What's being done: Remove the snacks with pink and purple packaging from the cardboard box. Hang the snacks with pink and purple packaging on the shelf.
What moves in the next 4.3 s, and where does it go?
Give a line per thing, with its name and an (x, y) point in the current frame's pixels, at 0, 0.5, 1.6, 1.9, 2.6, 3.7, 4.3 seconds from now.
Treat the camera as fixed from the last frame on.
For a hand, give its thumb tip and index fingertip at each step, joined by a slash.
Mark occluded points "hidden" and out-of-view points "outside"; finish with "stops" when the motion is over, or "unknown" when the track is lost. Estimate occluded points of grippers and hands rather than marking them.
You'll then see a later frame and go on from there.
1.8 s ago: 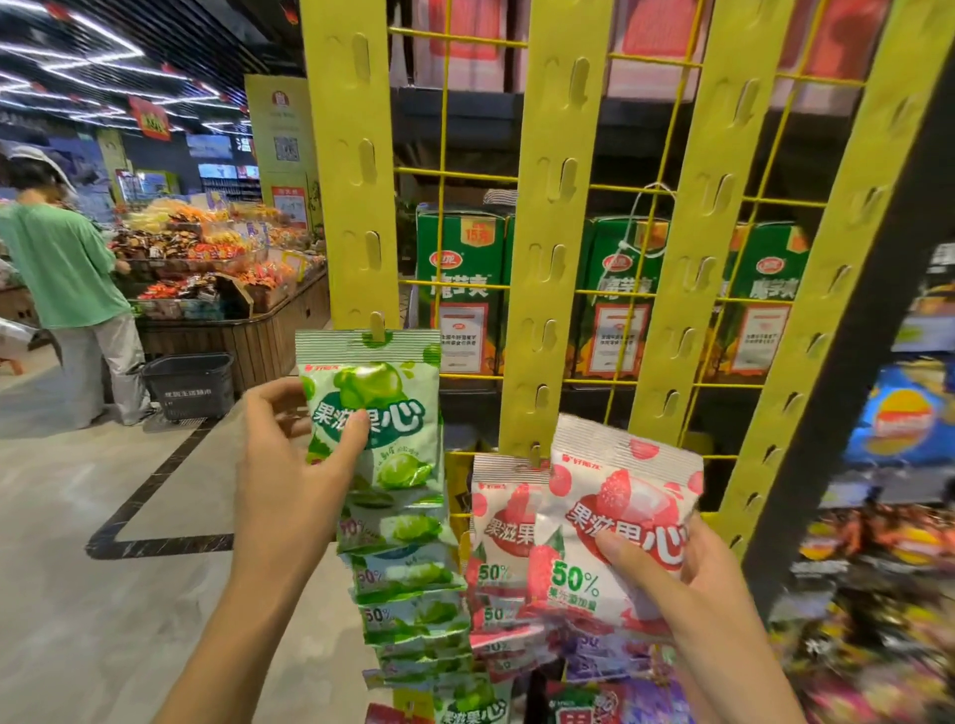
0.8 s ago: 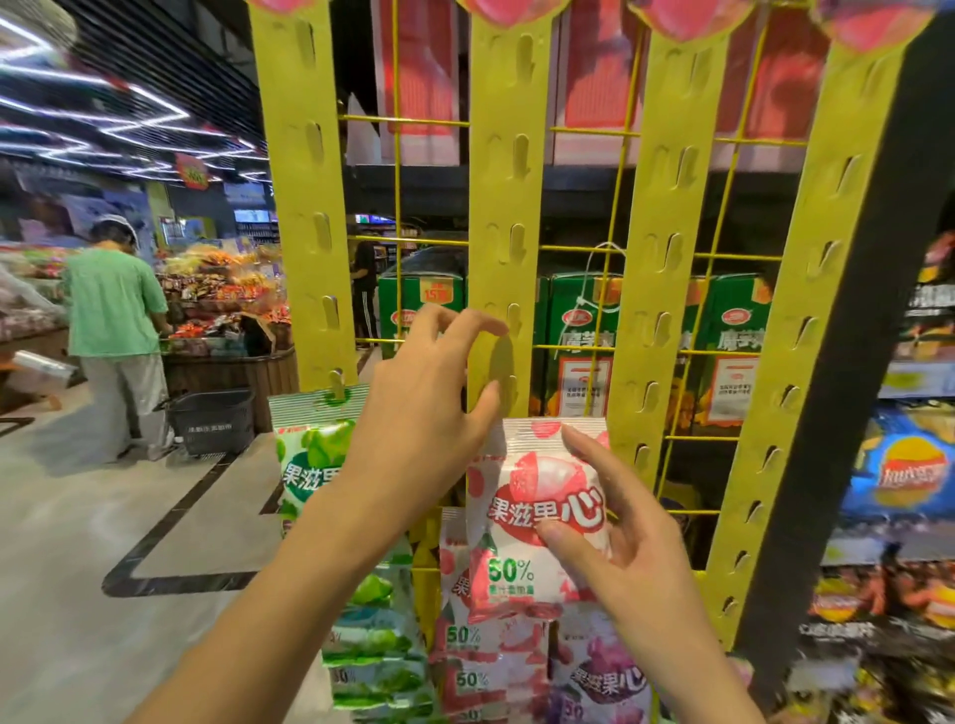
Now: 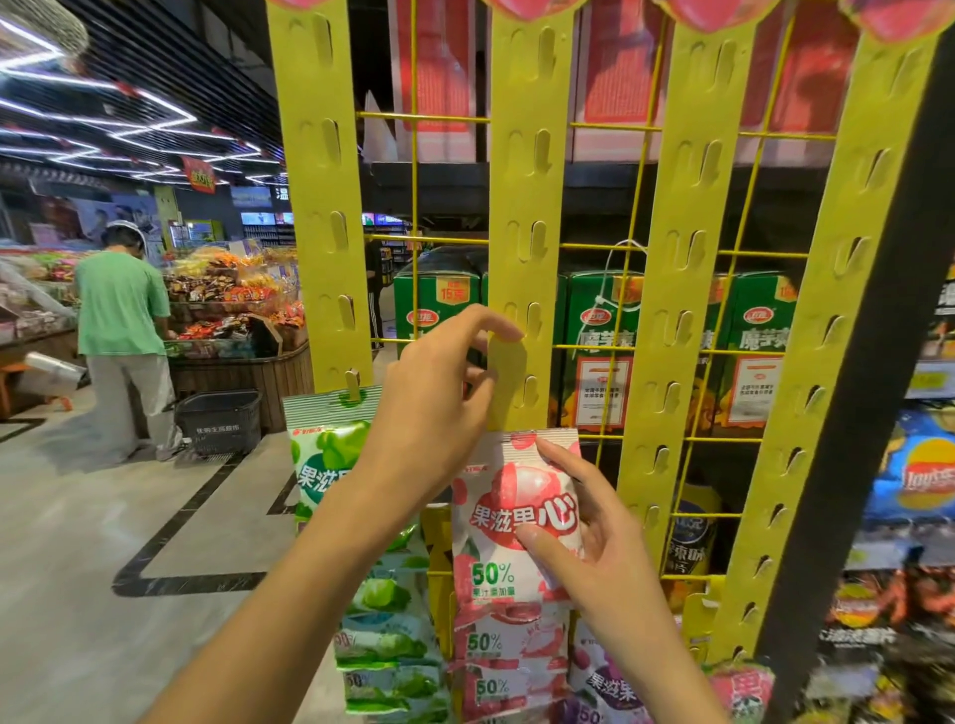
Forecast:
pink candy packet: (516, 521) (520, 519) (512, 541) (476, 518) hidden hidden hidden
left hand: (494, 370)/(524, 329) (495, 369)/(522, 329) (490, 412)/(500, 340) (675, 561)/(680, 460) outside outside outside
right hand: (517, 525)/(534, 449) (521, 527)/(541, 447) (522, 560)/(543, 476) (709, 587)/(745, 487) outside outside outside

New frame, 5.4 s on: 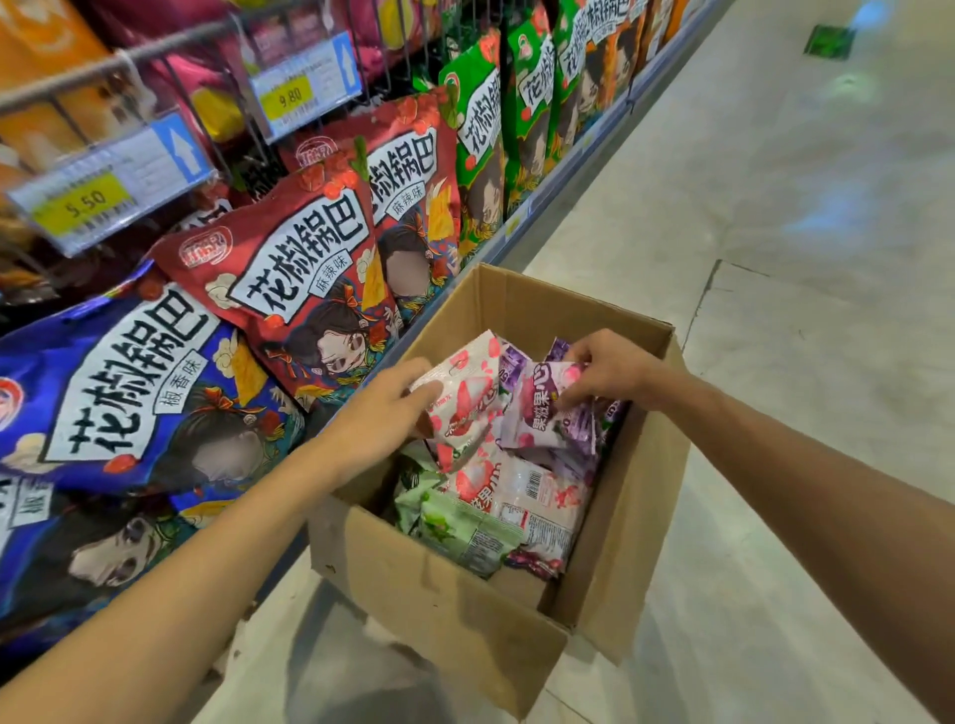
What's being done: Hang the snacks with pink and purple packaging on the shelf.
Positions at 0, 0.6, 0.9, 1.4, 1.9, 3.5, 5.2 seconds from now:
pink candy packet: (460, 391) (478, 426) (466, 406) (401, 294) hidden hidden hidden
purple candy packet: (546, 406) (545, 457) (537, 451) (586, 335) hidden hidden hidden
left hand: (448, 377)/(437, 397) (483, 442)/(443, 415) (469, 437)/(435, 385) (372, 265)/(400, 266) unknown
right hand: (560, 413)/(571, 393) (533, 526)/(547, 490) (547, 480)/(538, 450) (605, 303)/(574, 310) unknown

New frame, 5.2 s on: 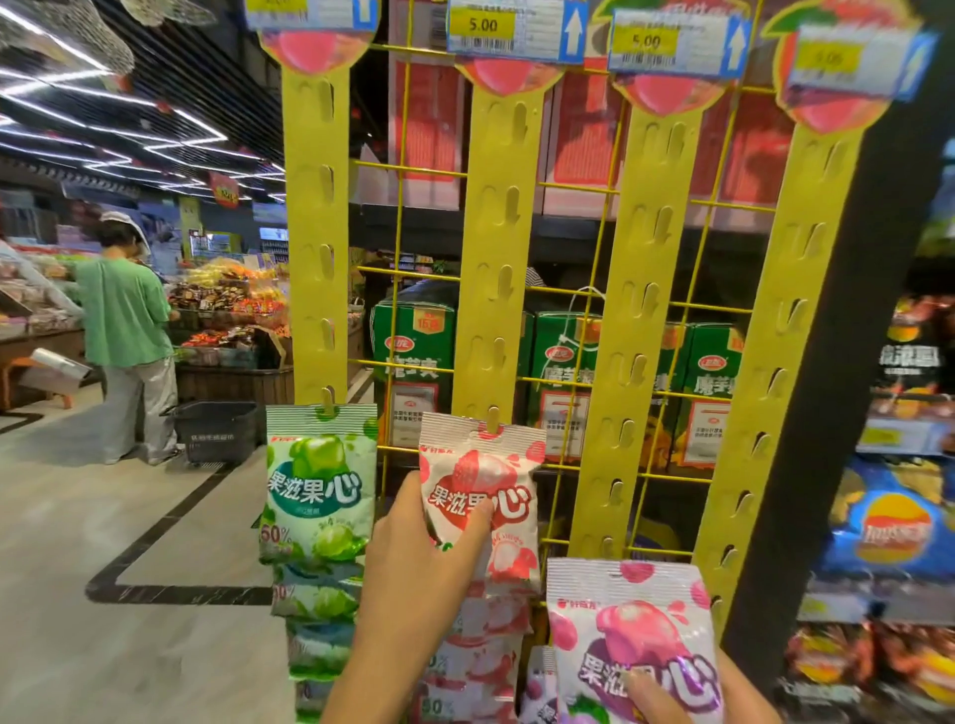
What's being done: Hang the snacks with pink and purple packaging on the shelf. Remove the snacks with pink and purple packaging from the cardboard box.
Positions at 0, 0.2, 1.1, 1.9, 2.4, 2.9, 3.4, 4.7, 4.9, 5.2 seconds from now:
purple candy packet: hidden hidden (671, 707) (616, 692) (616, 700) (604, 695) (593, 676) hidden hidden hidden

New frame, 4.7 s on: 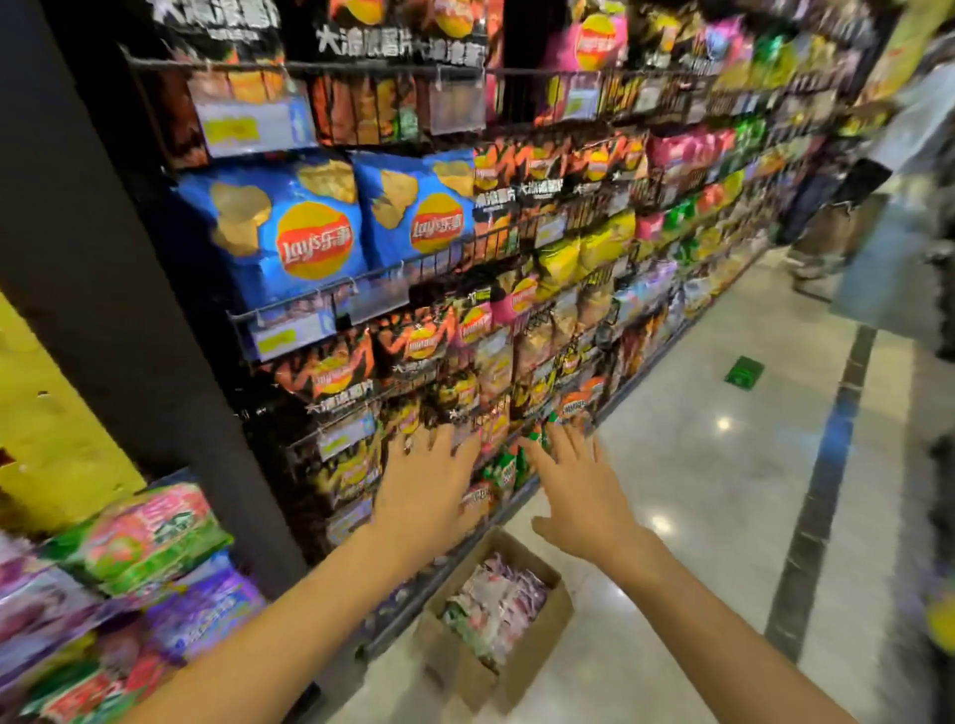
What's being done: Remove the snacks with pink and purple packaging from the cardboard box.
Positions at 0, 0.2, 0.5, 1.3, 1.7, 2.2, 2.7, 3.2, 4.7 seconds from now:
pink candy packet: hidden hidden hidden (491, 587) (491, 587) (487, 581) (486, 582) (484, 575) (441, 473)
purple candy packet: hidden hidden hidden (517, 610) (517, 610) (517, 610) (518, 589) (513, 570) (525, 470)
left hand: (488, 491)/(476, 421) (497, 488)/(493, 426) (496, 485)/(492, 444) (495, 605)/(497, 578) (494, 615)/(491, 578) (476, 590)/(483, 572) (479, 568)/(482, 571) (483, 567)/(487, 568) (458, 494)/(435, 472)
right hand: (524, 511)/(520, 423) (530, 506)/(528, 435) (544, 508)/(542, 452) (536, 606)/(530, 576) (520, 604)/(516, 589) (524, 599)/(519, 585) (526, 595)/(524, 588) (513, 576)/(510, 568) (523, 474)/(521, 452)

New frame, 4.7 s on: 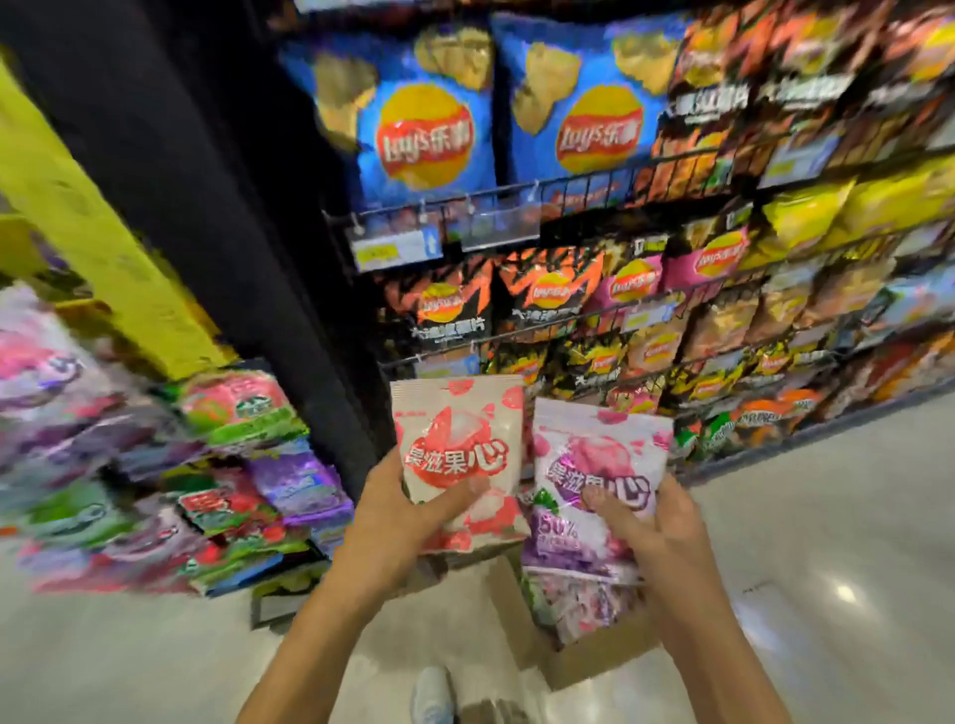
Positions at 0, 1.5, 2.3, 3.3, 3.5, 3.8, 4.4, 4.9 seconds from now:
pink candy packet: (460, 460) outside outside outside outside outside outside outside
purple candy packet: (597, 488) outside outside outside outside outside outside outside
left hand: (483, 489)/(467, 453) outside outside outside outside outside outside outside
right hand: (583, 497)/(594, 466) outside outside outside outside outside outside outside

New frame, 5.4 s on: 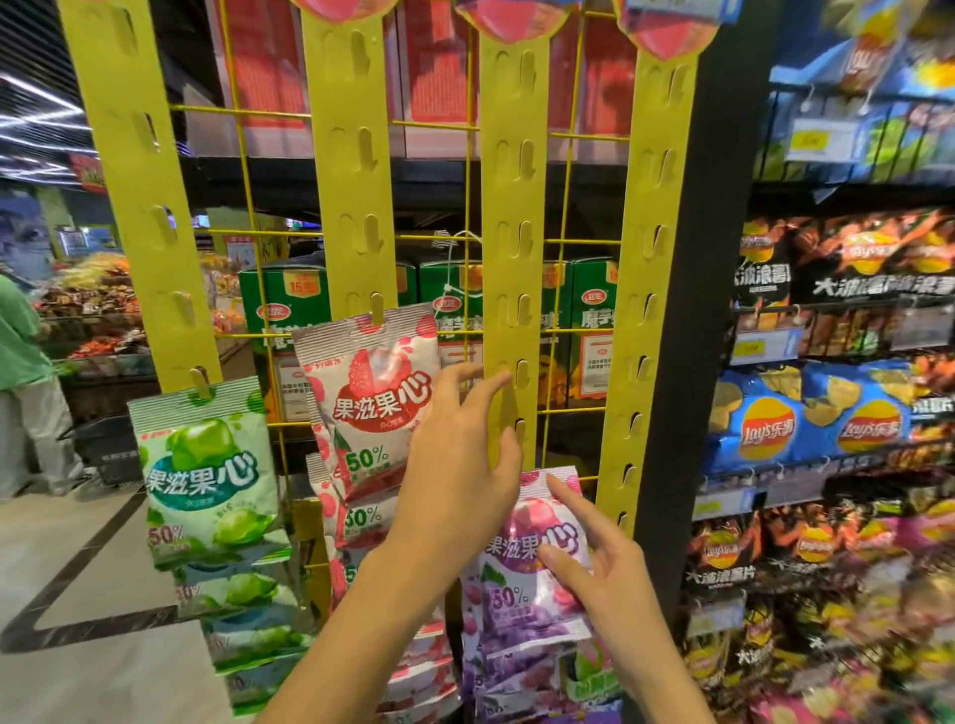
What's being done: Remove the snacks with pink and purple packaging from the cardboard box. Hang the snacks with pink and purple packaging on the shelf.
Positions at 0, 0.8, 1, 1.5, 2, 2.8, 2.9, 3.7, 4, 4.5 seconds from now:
purple candy packet: (533, 555) (528, 554) (527, 560) (518, 560) (512, 549) (517, 547) (517, 547) hidden hidden hidden
left hand: (513, 419)/(514, 362) (510, 410)/(508, 373) (507, 405)/(508, 374) (508, 406)/(506, 369) (513, 420)/(504, 370) (838, 678)/(825, 571) (898, 717)/(867, 603) outside outside outside
right hand: (532, 540)/(546, 475) (533, 537)/(546, 471) (526, 542)/(541, 477) (522, 551)/(532, 487) (524, 568)/(523, 496) (858, 671)/(871, 546) (936, 703)/(936, 582) outside outside outside

